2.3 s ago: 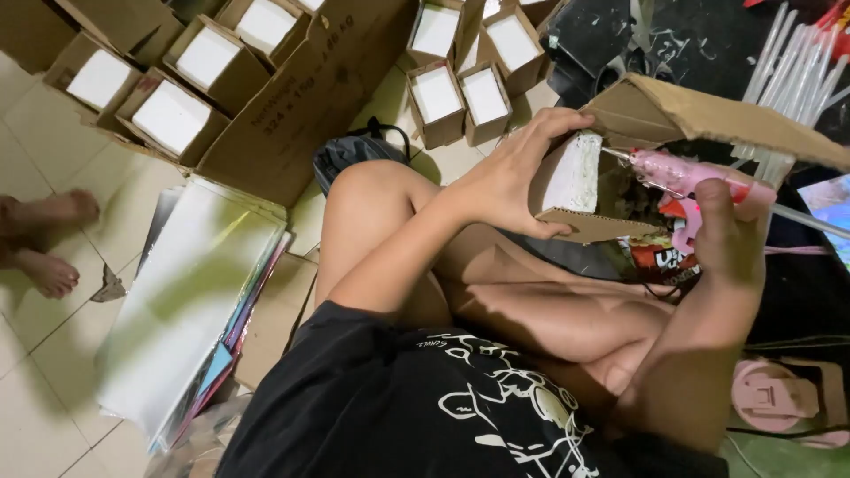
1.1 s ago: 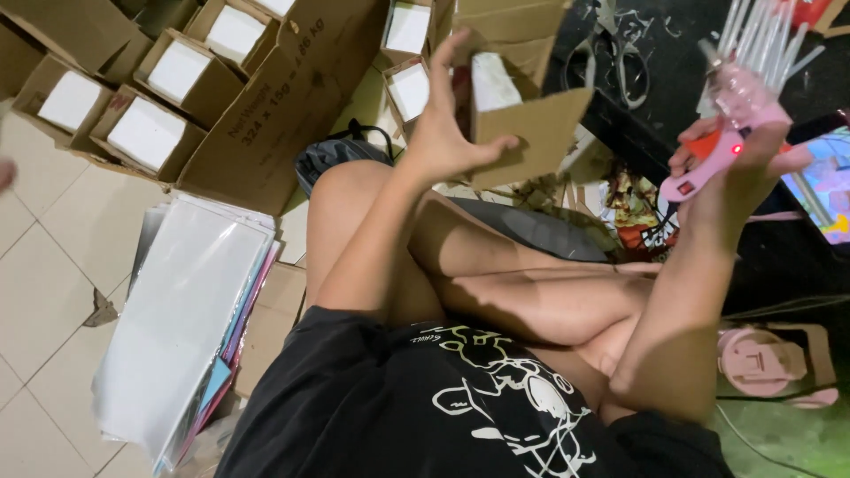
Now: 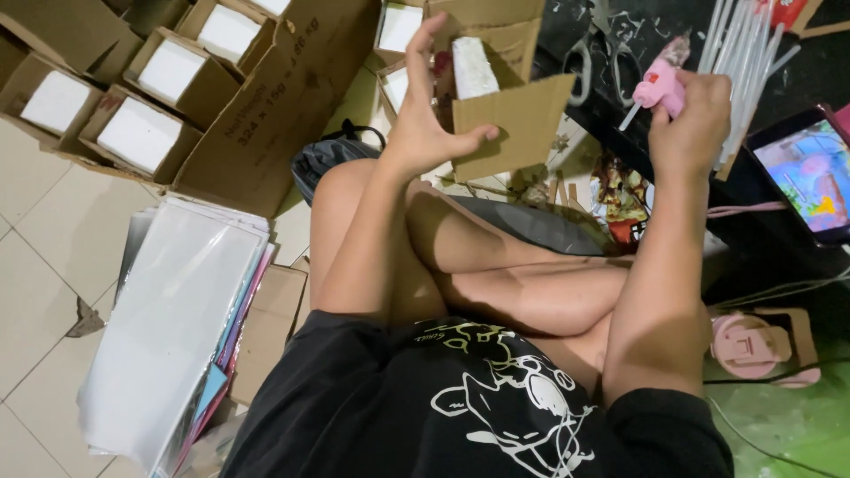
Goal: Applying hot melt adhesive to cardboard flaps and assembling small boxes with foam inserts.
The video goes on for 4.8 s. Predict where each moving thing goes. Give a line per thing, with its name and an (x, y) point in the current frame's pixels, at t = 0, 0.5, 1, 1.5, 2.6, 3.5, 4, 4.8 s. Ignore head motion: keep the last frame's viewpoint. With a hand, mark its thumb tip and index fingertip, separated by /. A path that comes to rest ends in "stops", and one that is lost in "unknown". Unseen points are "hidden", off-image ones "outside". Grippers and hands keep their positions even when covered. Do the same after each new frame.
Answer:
cardboard box with foam insert: (498, 86) (520, 96) (561, 136) (559, 146) (545, 224) (550, 215) (536, 150) (587, 184)
left hand: (497, 131)/(442, 21) (530, 125)/(430, 34) (529, 176)/(498, 53) (535, 197)/(520, 77) (496, 137)/(573, 132) (498, 135)/(561, 137) (452, 95)/(503, 81) (553, 250)/(569, 116)
right hand: (669, 106)/(677, 76) (530, 156)/(611, 87) (603, 198)/(621, 97) (623, 197)/(610, 109) (619, 210)/(552, 172) (665, 169)/(585, 185) (655, 157)/(614, 119) (688, 173)/(654, 106)

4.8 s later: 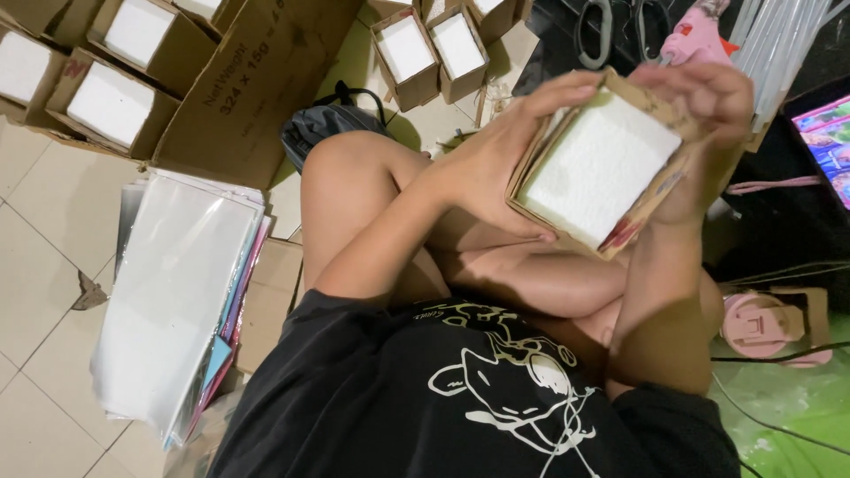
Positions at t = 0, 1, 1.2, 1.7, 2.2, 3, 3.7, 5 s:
cardboard box with foam insert: (602, 166) (624, 150) (621, 146) (612, 99) (599, 108) (606, 114) (630, 93) (557, 214)
left hand: (562, 236)/(585, 88) (583, 225)/(567, 150) (576, 232)/(570, 121) (576, 208)/(546, 71) (551, 126)/(533, 17) (564, 143)/(542, 35) (599, 149)/(547, 81) (501, 230)/(565, 106)
right hand: (720, 155)/(685, 74) (725, 111)/(694, 62) (709, 122)/(682, 105) (587, 200)/(702, 35) (698, 106)/(647, 64) (683, 143)/(675, 48) (808, 119)/(749, 16) (634, 141)/(630, 154)

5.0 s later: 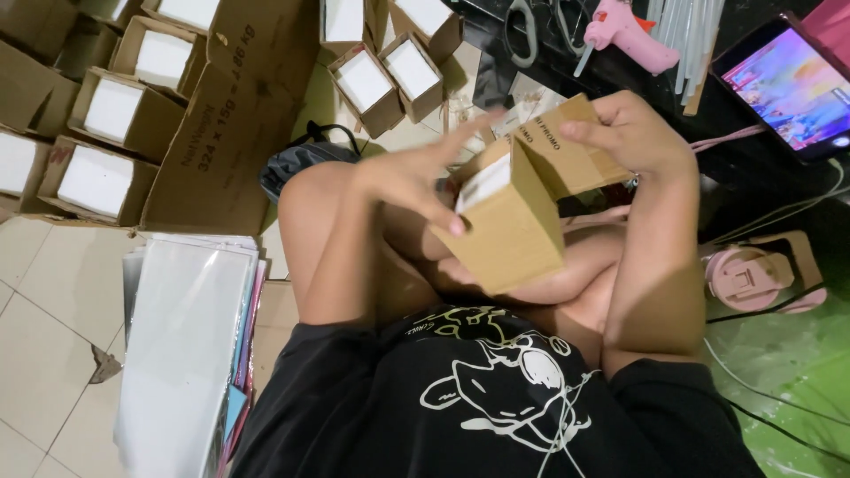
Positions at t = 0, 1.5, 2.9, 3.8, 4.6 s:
cardboard box with foam insert: (511, 212) (526, 140) (542, 174) stops
pink hot glue gun: (622, 31) (727, 72) (706, 58) (710, 59) (712, 61)
left hand: (456, 236)/(493, 112) (480, 187)/(475, 60) (492, 214)/(514, 88) (501, 225)/(528, 128) (492, 123)/(513, 112)
right hand: (571, 132)/(572, 144) (672, 83)/(688, 38) (635, 63)/(685, 20) (638, 65)/(693, 20) (652, 59)/(695, 21)

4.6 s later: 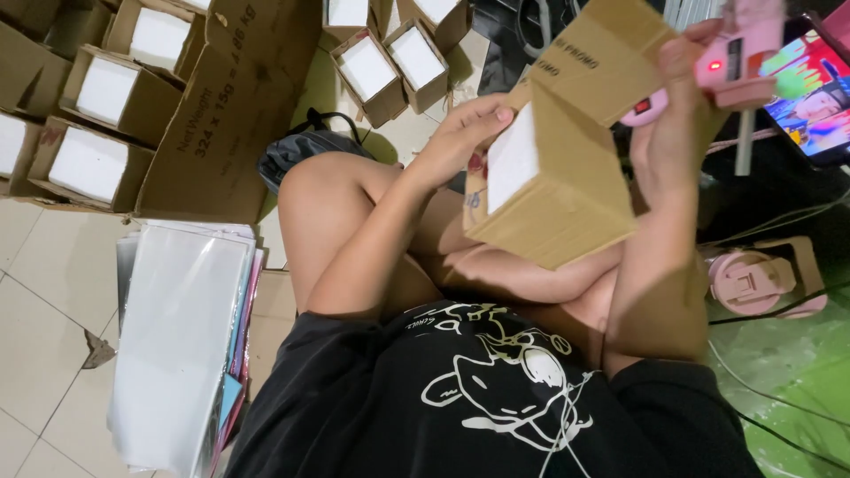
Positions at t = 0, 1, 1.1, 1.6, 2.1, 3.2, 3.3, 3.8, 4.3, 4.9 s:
cardboard box with foam insert: (551, 170) (537, 167) (545, 174) (544, 134) (582, 161) (518, 112) (515, 112) (519, 159) (519, 166) (519, 167)
pink hot glue gun: (737, 60) (739, 68) (736, 69) (719, 70) (729, 82) (732, 65) (732, 79) (624, 107) (587, 114) (628, 96)
left hand: (505, 117)/(526, 106) (501, 160)/(514, 58) (490, 215)/(523, 70) (507, 197)/(469, 36) (544, 249)/(519, 68) (489, 164)/(434, 29) (487, 156)/(441, 30) (512, 175)/(483, 57) (518, 184)/(493, 65) (517, 183)/(492, 67)
right hand: (674, 56)/(720, 18) (660, 64)/(722, 30) (657, 63)/(719, 29) (689, 44)/(658, 52) (681, 72)/(686, 75) (719, 61)/(701, 39) (779, 92)/(683, 70) (613, 117)/(611, 98) (557, 122)/(590, 115) (605, 108)/(628, 113)

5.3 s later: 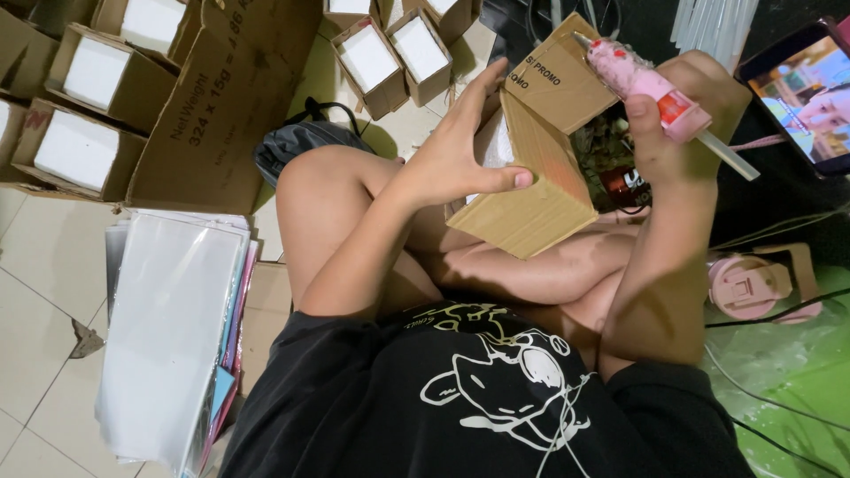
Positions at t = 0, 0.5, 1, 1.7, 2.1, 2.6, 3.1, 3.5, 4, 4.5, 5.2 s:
cardboard box with foam insert: (526, 167) (525, 163) (518, 153) (516, 149) (515, 147) (508, 138) (506, 137) (504, 135) (505, 135) (516, 148) (527, 165)
pink hot glue gun: (647, 90) (647, 86) (659, 82) (652, 88) (649, 81) (664, 76) (657, 78) (638, 92) (617, 103) (595, 111) (584, 112)
left hand: (528, 178)/(501, 65) (526, 170)/(494, 59) (513, 158)/(482, 45) (508, 155)/(473, 41) (506, 152)/(471, 41) (494, 142)/(463, 31) (491, 141)/(459, 29) (489, 140)/(456, 28) (487, 141)/(455, 28) (516, 155)/(469, 38) (532, 175)/(493, 59)
right hand: (631, 96)/(640, 90) (630, 93)/(651, 108) (640, 88)/(664, 109) (635, 98)/(643, 88) (634, 81)/(658, 105) (649, 82)/(666, 106) (642, 87)/(666, 106) (617, 92)/(640, 103) (596, 109)/(631, 118) (574, 118)/(610, 116) (557, 118)/(598, 120)

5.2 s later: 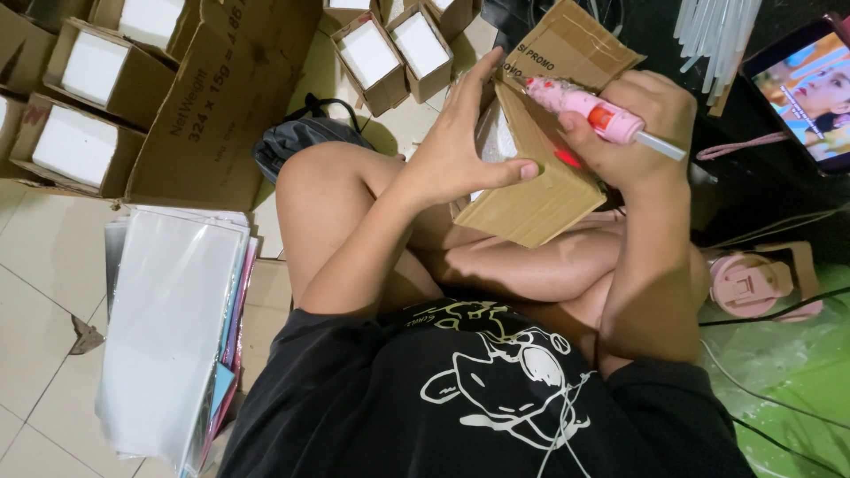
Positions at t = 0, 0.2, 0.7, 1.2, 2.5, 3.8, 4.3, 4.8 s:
cardboard box with foam insert: (529, 162) (523, 156) (520, 152) (514, 147) (508, 140) (509, 148) (524, 163) (525, 164)
pink hot glue gun: (586, 109) (592, 108) (587, 109) (610, 104) (638, 95) (646, 89) (583, 107) (633, 88)
left hand: (533, 172)/(494, 55) (524, 163)/(485, 46) (521, 159)/(480, 40) (513, 151)/(471, 36) (500, 145)/(458, 31) (509, 149)/(465, 34) (526, 169)/(487, 54) (530, 170)/(492, 56)
right hand: (559, 115)/(599, 117) (574, 114)/(611, 116) (564, 117)/(600, 114) (589, 112)/(624, 121) (612, 97)/(652, 121) (633, 95)/(635, 96) (561, 115)/(590, 101) (606, 89)/(636, 106)

